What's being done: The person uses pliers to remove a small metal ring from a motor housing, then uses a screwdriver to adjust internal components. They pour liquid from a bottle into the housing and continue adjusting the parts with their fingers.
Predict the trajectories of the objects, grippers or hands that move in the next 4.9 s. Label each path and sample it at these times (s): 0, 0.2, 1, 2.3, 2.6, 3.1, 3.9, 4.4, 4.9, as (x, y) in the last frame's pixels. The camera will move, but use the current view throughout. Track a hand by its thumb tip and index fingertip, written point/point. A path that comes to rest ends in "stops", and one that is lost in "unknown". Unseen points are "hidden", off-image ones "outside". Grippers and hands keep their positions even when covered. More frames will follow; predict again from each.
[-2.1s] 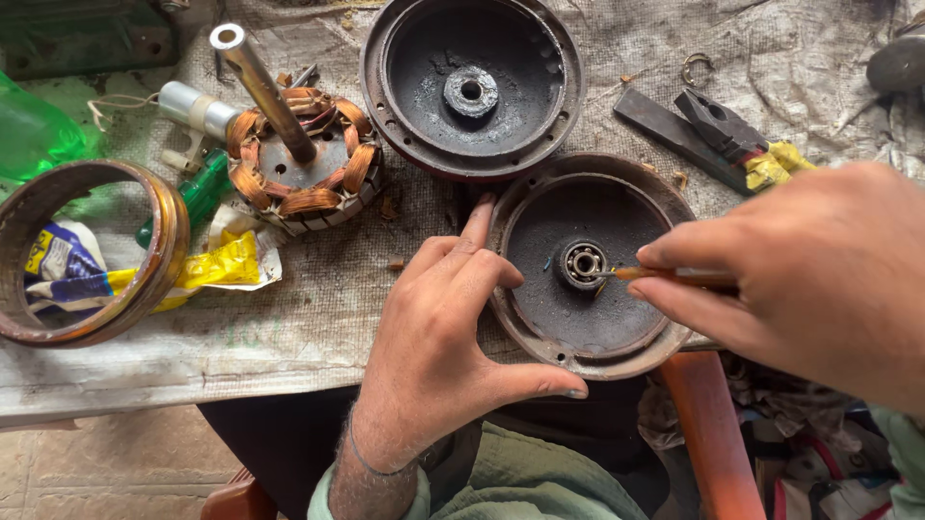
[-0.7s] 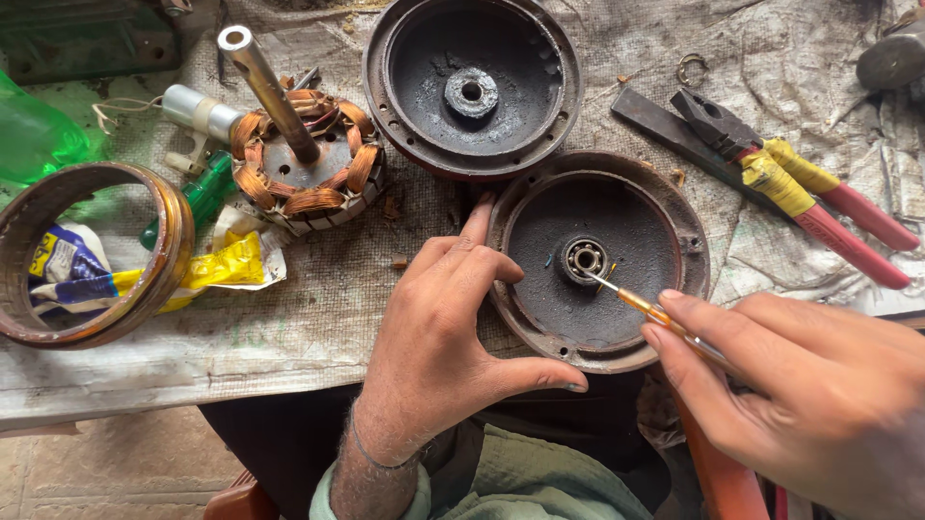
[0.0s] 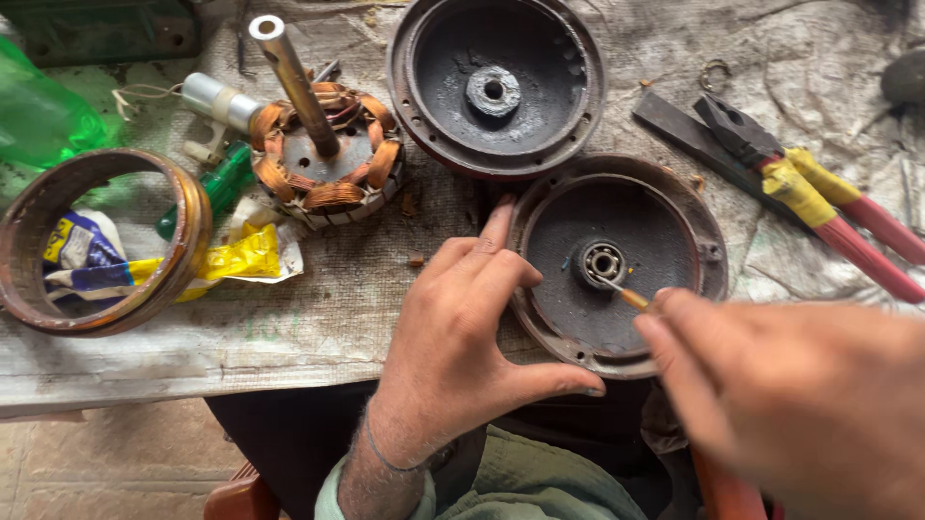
orange-handled tester screwdriver: (653, 309) (682, 277) (708, 284) (652, 310) (658, 281) (684, 256) (660, 275) (671, 301) (663, 312)
left hand: (595, 387)/(527, 285) (601, 386)/(527, 280) (590, 386)/(532, 279) (609, 391)/(560, 334) (608, 384)/(558, 333) (613, 382)/(563, 334) (613, 382)/(571, 322) (631, 396)/(577, 328) (631, 395)/(562, 324)
right hand: (647, 340)/(666, 317) (653, 287)/(668, 265) (694, 286)/(699, 269) (667, 358)/(669, 296) (658, 307)/(671, 281) (657, 272)/(671, 257) (653, 295)/(667, 267) (681, 347)/(683, 298) (673, 352)/(680, 309)

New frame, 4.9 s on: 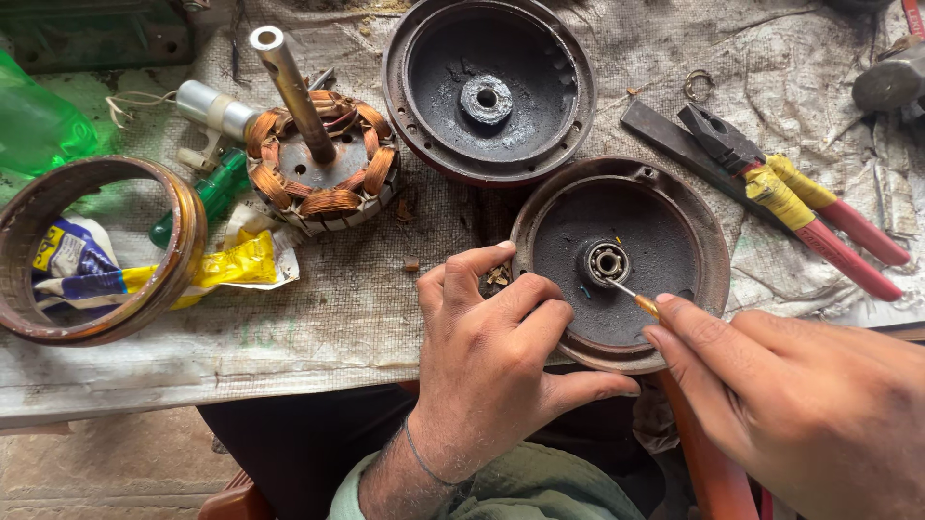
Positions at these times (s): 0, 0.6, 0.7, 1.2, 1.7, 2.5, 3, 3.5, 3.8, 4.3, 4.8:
orange-handled tester screwdriver: (653, 309) (637, 276) (684, 271) (697, 254) (708, 266) (721, 321) (655, 305) (674, 274) (696, 255) (702, 245) (718, 305)
left hand: (624, 390)/(556, 322) (622, 384)/(560, 326) (625, 383)/(563, 325) (626, 383)/(568, 322) (633, 395)/(567, 331) (597, 383)/(564, 290) (623, 383)/(590, 339) (625, 373)/(590, 344) (630, 370)/(592, 344) (628, 380)/(592, 347) (595, 371)/(565, 314)
right hand: (663, 347)/(669, 305) (639, 298)/(651, 267) (641, 280)/(653, 256) (639, 273)/(656, 256) (653, 284)/(664, 262) (709, 335)/(706, 283) (679, 351)/(680, 301) (649, 285)/(661, 259) (669, 273)/(670, 252) (666, 273)/(672, 244) (689, 317)/(700, 274)

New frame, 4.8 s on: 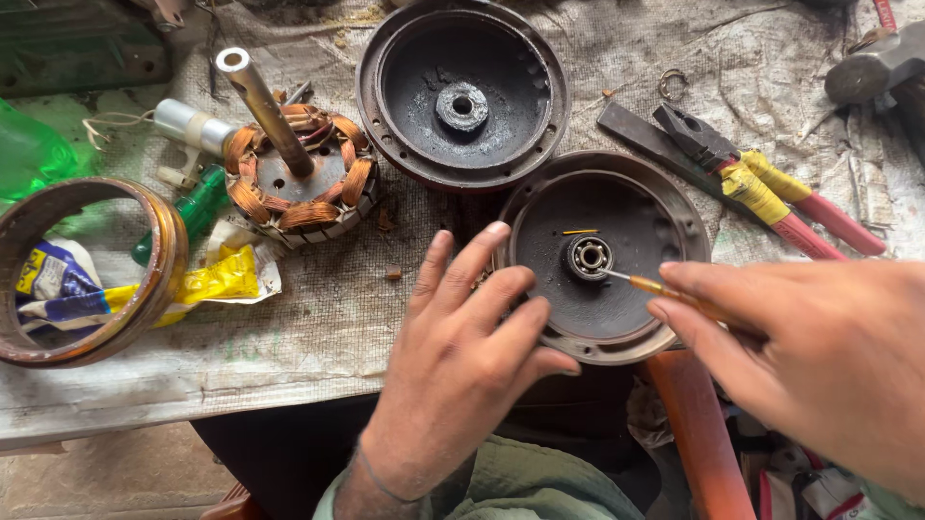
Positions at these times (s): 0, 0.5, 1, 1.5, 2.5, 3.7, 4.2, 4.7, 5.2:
orange-handled tester screwdriver: (687, 300) (662, 305) (617, 276) (666, 253) (673, 294) (654, 261) (596, 282) (665, 261) (691, 262)
left hand: (570, 369)/(538, 314) (585, 374)/(551, 316) (583, 383)/(549, 328) (581, 385)/(546, 335) (598, 385)/(576, 325) (572, 373)/(538, 326) (572, 383)/(545, 327) (592, 376)/(554, 323) (572, 368)/(559, 302)
right hand: (659, 314)/(669, 271) (646, 323)/(651, 287) (615, 294)/(638, 273) (636, 271)/(652, 258) (665, 302)/(668, 265) (632, 273)/(640, 252) (634, 326)/(629, 288) (622, 271)/(625, 246) (690, 270)/(671, 246)

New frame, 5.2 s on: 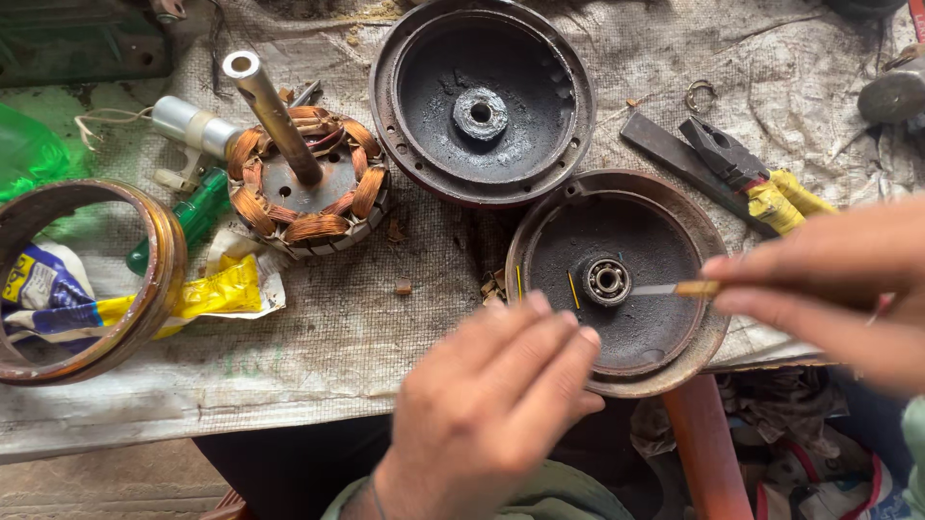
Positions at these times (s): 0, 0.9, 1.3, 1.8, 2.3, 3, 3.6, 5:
orange-handled tester screwdriver: (715, 290) (631, 312) (621, 298) hidden hidden (676, 293) (641, 337) (746, 195)
left hand: (592, 405)/(581, 336) (619, 427)/(575, 368) (614, 420)/(577, 357) (624, 417)/(582, 355) (630, 421)/(586, 360) (633, 436)/(577, 389) (627, 435)/(577, 384) (627, 432)/(568, 388)
right hand: (714, 299)/(695, 272) (705, 381)/(669, 309) (687, 361)/(647, 286) (680, 332)/(680, 306) (725, 339)/(737, 317) (722, 341)/(715, 302) (618, 374)/(610, 281) (595, 305)/(608, 278)

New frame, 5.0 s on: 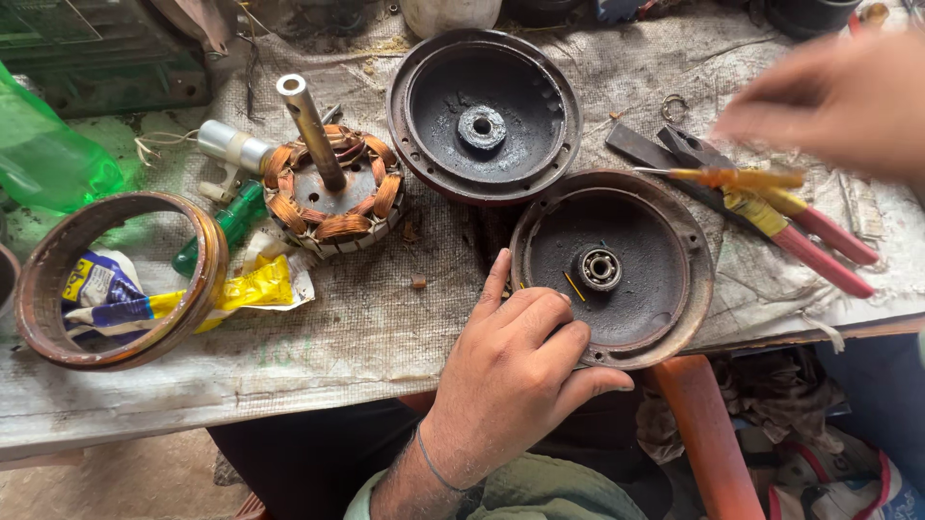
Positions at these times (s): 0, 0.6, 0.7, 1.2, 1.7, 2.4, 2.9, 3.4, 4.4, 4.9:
blue plastic oil bottle: hidden outside outside outside outside outside (908, 76) (827, 228) (782, 245) (754, 231)
left hand: (627, 388)/(572, 354) (628, 385)/(574, 341) (627, 385)/(575, 339) (627, 385)/(576, 339) (632, 393)/(577, 346) (630, 388)/(582, 346) (633, 394)/(587, 314) (647, 391)/(582, 305) (649, 396)/(572, 310) (643, 395)/(567, 314)
right hand: (592, 284)/(603, 263) (623, 265)/(626, 233) (714, 83)/(741, 51) outside outside outside (779, 167)/(915, 50) (762, 263)/(773, 187) (766, 263)/(744, 202) (766, 254)/(728, 189)

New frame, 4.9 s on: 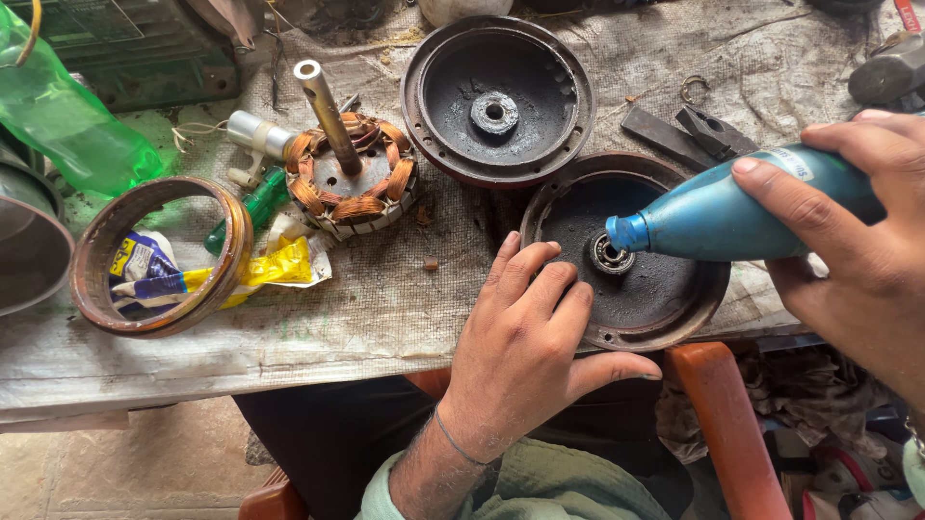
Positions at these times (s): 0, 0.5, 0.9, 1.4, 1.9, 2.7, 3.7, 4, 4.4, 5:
blue plastic oil bottle: (759, 205) (767, 199) (776, 200) (774, 225) (760, 220) (779, 221) outside stops
left hand: (651, 379)/(575, 298) (650, 377)/(573, 305) (651, 378)/(577, 304) (650, 381)/(576, 306) (650, 382)/(576, 305) (649, 378)/(578, 306) (618, 317)/(576, 324) (593, 294)/(589, 303) (579, 278)/(581, 286) (551, 250)/(576, 261)
right hand: (787, 240)/(743, 170) (809, 233)/(763, 166) (821, 236)/(777, 170) (820, 254)/(777, 195) (812, 248)/(751, 191) (826, 250)/(779, 195) unknown

